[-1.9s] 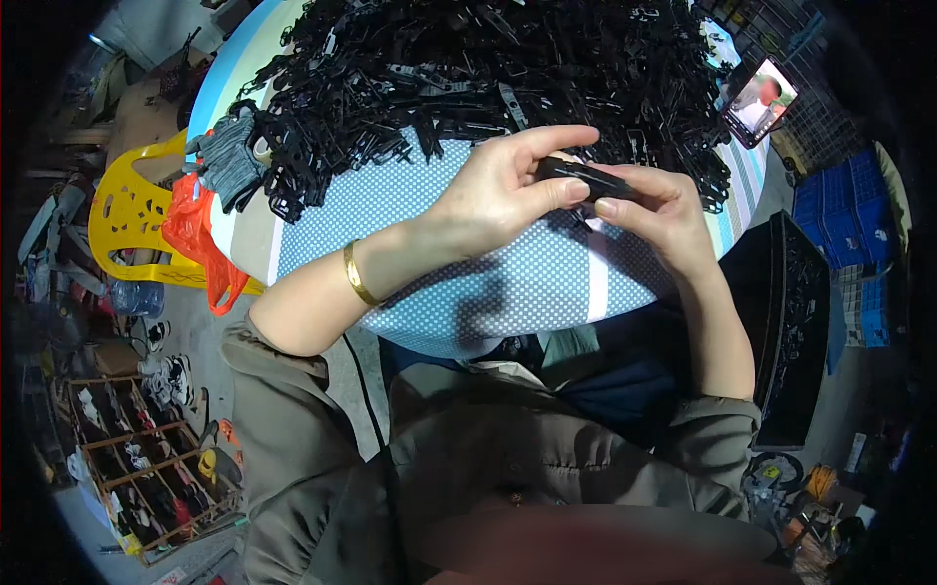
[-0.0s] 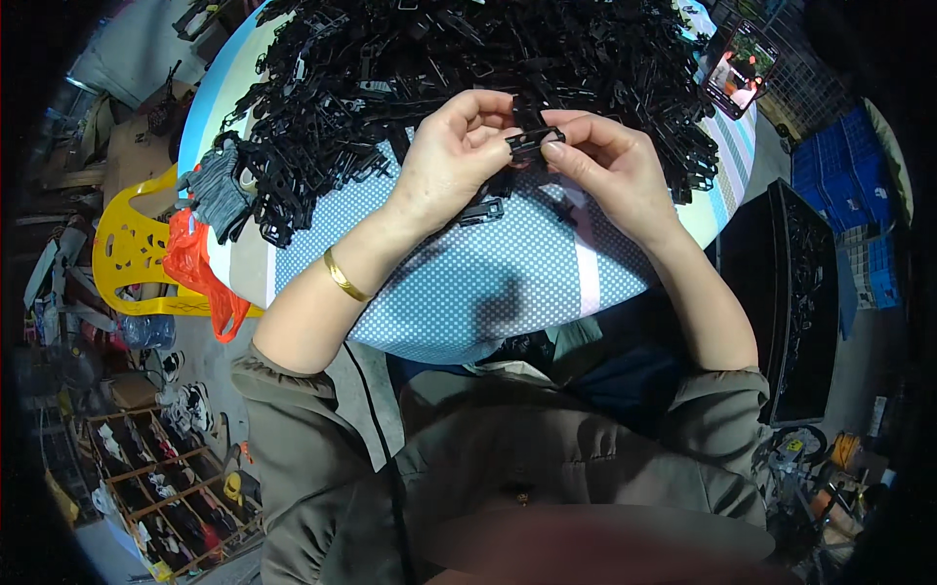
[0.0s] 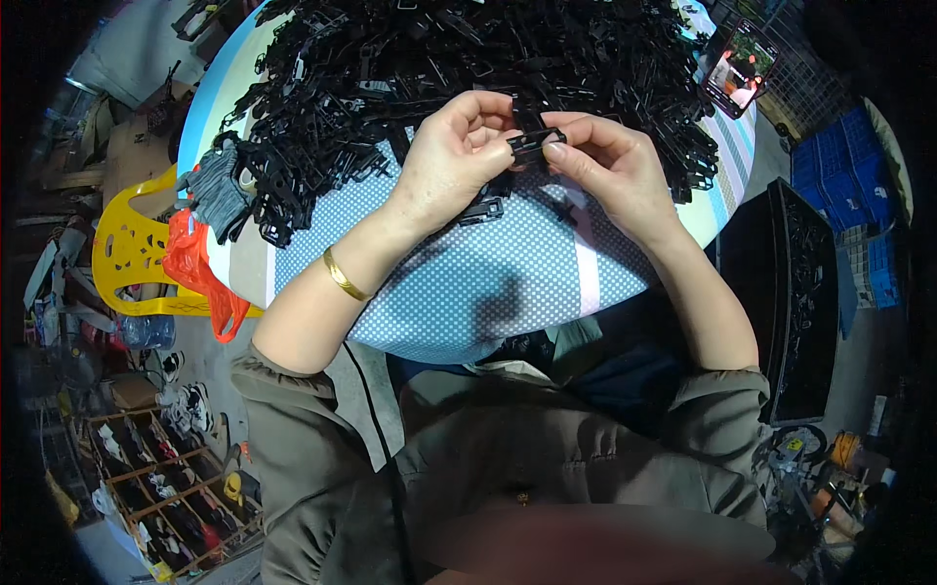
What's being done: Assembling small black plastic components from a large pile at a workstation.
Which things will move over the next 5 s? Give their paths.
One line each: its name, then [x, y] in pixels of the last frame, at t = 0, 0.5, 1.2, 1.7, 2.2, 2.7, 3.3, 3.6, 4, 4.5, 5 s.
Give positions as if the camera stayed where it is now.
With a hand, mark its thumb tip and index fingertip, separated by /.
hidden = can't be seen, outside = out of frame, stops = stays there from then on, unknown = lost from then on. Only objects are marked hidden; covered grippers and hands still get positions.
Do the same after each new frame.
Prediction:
black plastic clip body: [526, 117] [524, 141] [531, 139] [535, 143] [506, 115] [541, 150] [544, 166] [543, 167] [558, 191] hidden hidden
left hand: [516, 137]/[513, 103] [512, 144]/[519, 113] [512, 152]/[513, 119] [531, 155]/[542, 121] [466, 106]/[491, 97] [521, 152]/[532, 126] [531, 164]/[545, 130] [542, 170]/[548, 129] [487, 103]/[490, 54] [439, 150]/[442, 121] [453, 164]/[456, 130]
right hand: [547, 153]/[542, 149] [577, 134]/[566, 127] [561, 148]/[564, 147] [567, 146]/[606, 158] [576, 208]/[543, 184] [567, 167]/[562, 141] [567, 171]/[574, 150] [561, 189]/[547, 165] [590, 209]/[577, 182] [492, 231]/[477, 205] [522, 202]/[509, 177]

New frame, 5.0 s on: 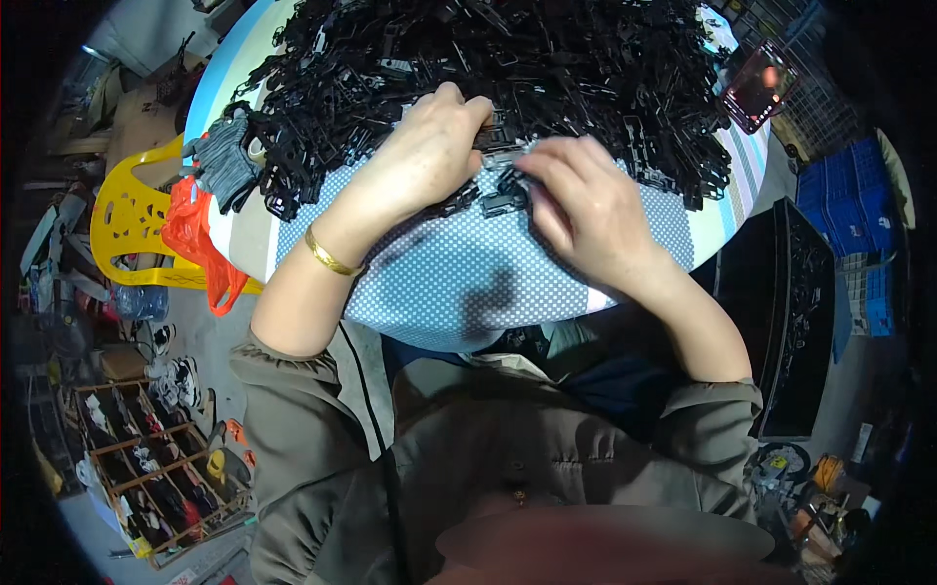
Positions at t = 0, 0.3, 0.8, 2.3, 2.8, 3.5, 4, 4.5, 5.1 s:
black plastic clip body: hidden [524, 142] [498, 87] [550, 142] [524, 92] [563, 149] [548, 140] [599, 186] hidden
left hand: [472, 151]/[477, 116] [521, 165]/[528, 121] [500, 103]/[493, 79] [544, 138]/[565, 121] [492, 81]/[507, 73] [544, 149]/[555, 116] [547, 144]/[541, 103] [560, 173]/[584, 107] [428, 131]/[432, 108]
right hand: [539, 194]/[529, 167] [552, 170]/[551, 127] [583, 200]/[590, 169] [575, 167]/[568, 141] [561, 230]/[566, 201] [591, 150]/[601, 163] [602, 153]/[604, 141] [611, 203]/[606, 179] [458, 214]/[431, 189]

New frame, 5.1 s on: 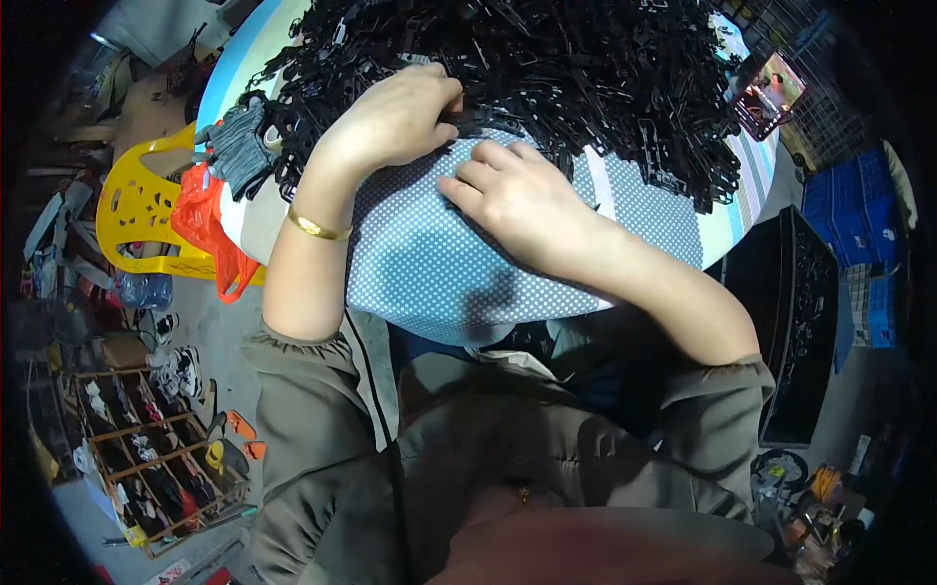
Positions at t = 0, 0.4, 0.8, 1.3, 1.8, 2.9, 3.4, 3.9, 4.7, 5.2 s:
black plastic clip body: hidden [546, 157] [562, 135] [564, 144] [570, 143] [560, 162] [568, 130] [563, 136] [563, 142] [595, 175]
left hand: [445, 126]/[450, 104] [546, 172]/[543, 146] [554, 149]/[561, 124] [556, 158]/[565, 129] [553, 155]/[564, 120] [575, 169]/[578, 158] [535, 118]/[551, 104] [545, 124]/[557, 110] [570, 155]/[577, 106] [582, 169]/[594, 125]
right hand: [474, 209]/[448, 183] [599, 162]/[606, 139] [595, 167]/[608, 141] [607, 167]/[616, 155] [609, 150]/[610, 153] [484, 63]/[475, 50] [593, 127]/[589, 111] [593, 132]/[602, 121] [586, 152]/[607, 108] [635, 167]/[612, 154]

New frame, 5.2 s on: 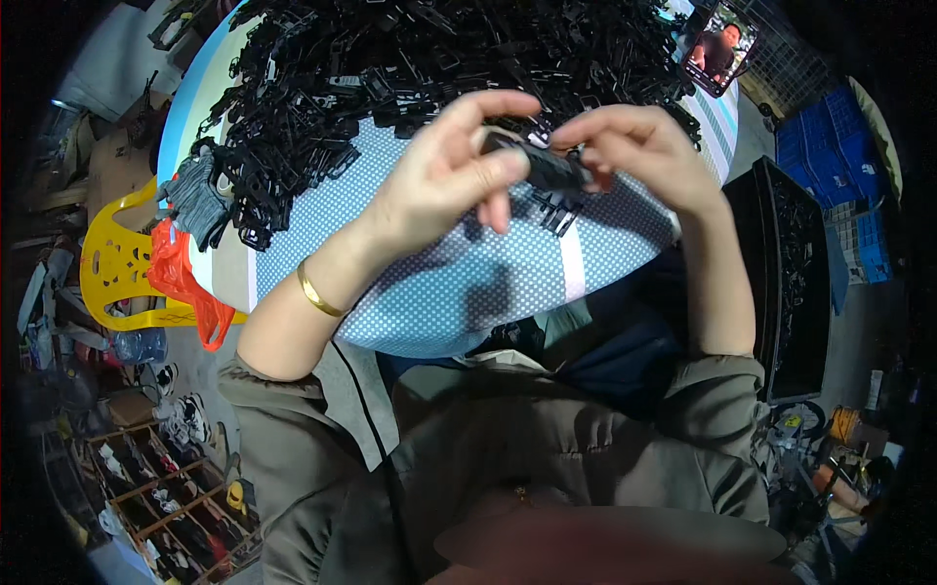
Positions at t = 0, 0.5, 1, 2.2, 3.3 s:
black plastic clip body: hidden hidden [424, 102] [520, 149] [563, 243]
left hand: [520, 163]/[530, 113] [512, 181]/[506, 158] [415, 111]/[407, 95] [501, 143]/[519, 134] [556, 224]/[567, 217]
right hand: [581, 149]/[556, 139] [576, 206]/[567, 186] [532, 279]/[534, 249] [538, 165]/[533, 134] [500, 95]/[504, 87]

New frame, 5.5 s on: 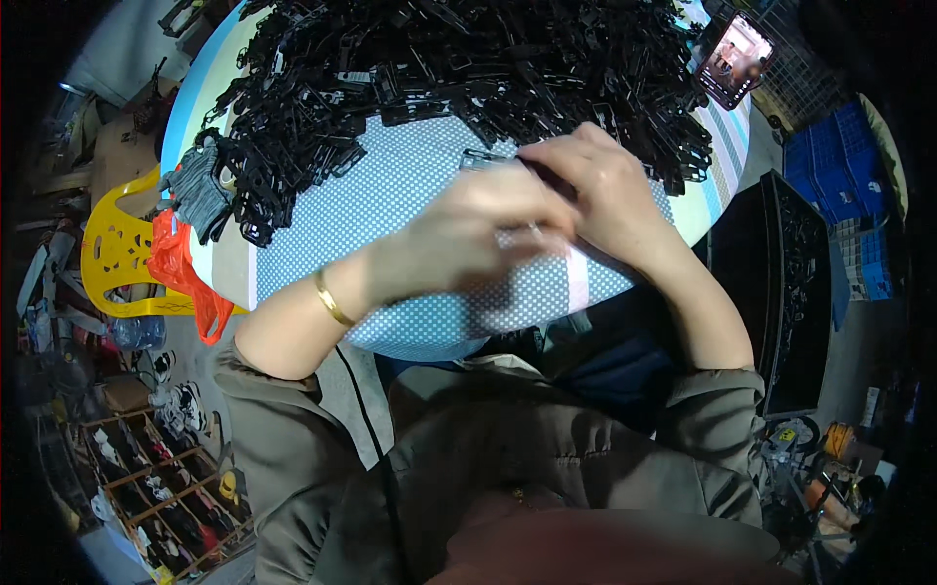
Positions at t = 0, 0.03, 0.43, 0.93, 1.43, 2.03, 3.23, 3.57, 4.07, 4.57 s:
black plastic clip body: hidden hidden hidden [511, 127] [477, 100] [542, 130] [522, 130] [487, 109] [520, 134] [507, 139]
left hand: [543, 262]/[559, 237] [525, 209]/[537, 187] [455, 131]/[466, 108] [501, 135]/[507, 117] [464, 105]/[465, 81] [500, 122]/[519, 124] [510, 133]/[514, 113] [453, 98]/[473, 88] [497, 132]/[511, 113] [504, 150]/[504, 114]
right hand: [535, 192]/[534, 158] [534, 194]/[532, 160] [551, 173]/[557, 156] [553, 140]/[543, 145] [582, 112]/[578, 117] [576, 126]/[578, 131] outside [510, 72]/[506, 49] [544, 135]/[542, 114] [537, 154]/[536, 134]

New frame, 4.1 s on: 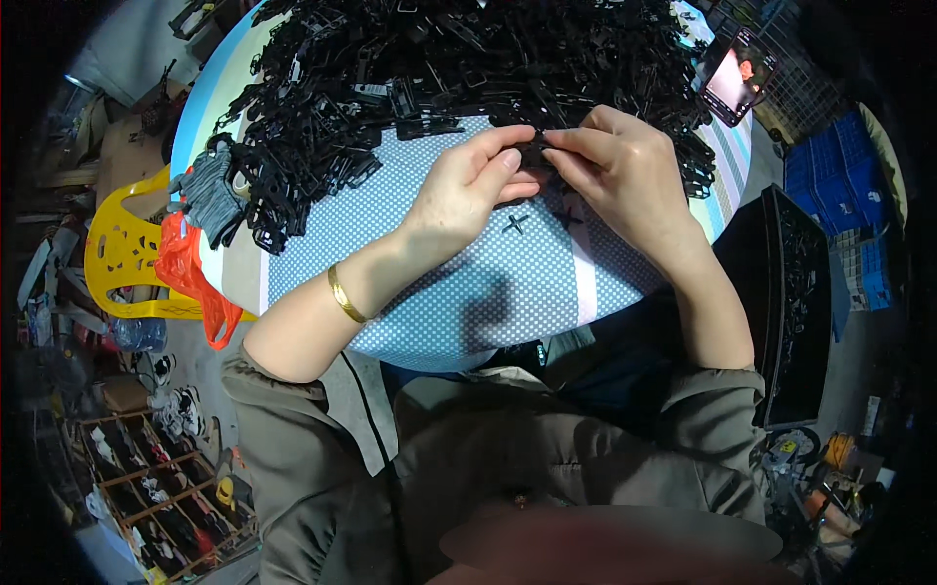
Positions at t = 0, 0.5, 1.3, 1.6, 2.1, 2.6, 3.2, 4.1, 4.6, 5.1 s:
black plastic clip body: [533, 152] [520, 157] [525, 149] [530, 154] [579, 318] hidden hidden hidden hidden hidden
black plastic clip body: hidden hidden hidden hidden hidden [525, 145] [489, 112] [532, 168] [551, 178] [552, 208]
left hand: [511, 150]/[524, 132] [517, 167]/[517, 132] [524, 160]/[520, 114] [526, 169]/[531, 119] [469, 135]/[477, 112] [512, 152]/[528, 126] [486, 117]/[490, 94] [531, 181]/[547, 150] [538, 163]/[550, 147] [551, 197]/[561, 181]
right hand: [556, 153]/[555, 134] [549, 172]/[549, 153] [558, 163]/[560, 127] [556, 173]/[552, 148] [599, 318]/[586, 290] [582, 188]/[566, 168] [561, 263]/[539, 236] [574, 206]/[557, 174] [576, 137]/[569, 122] outside

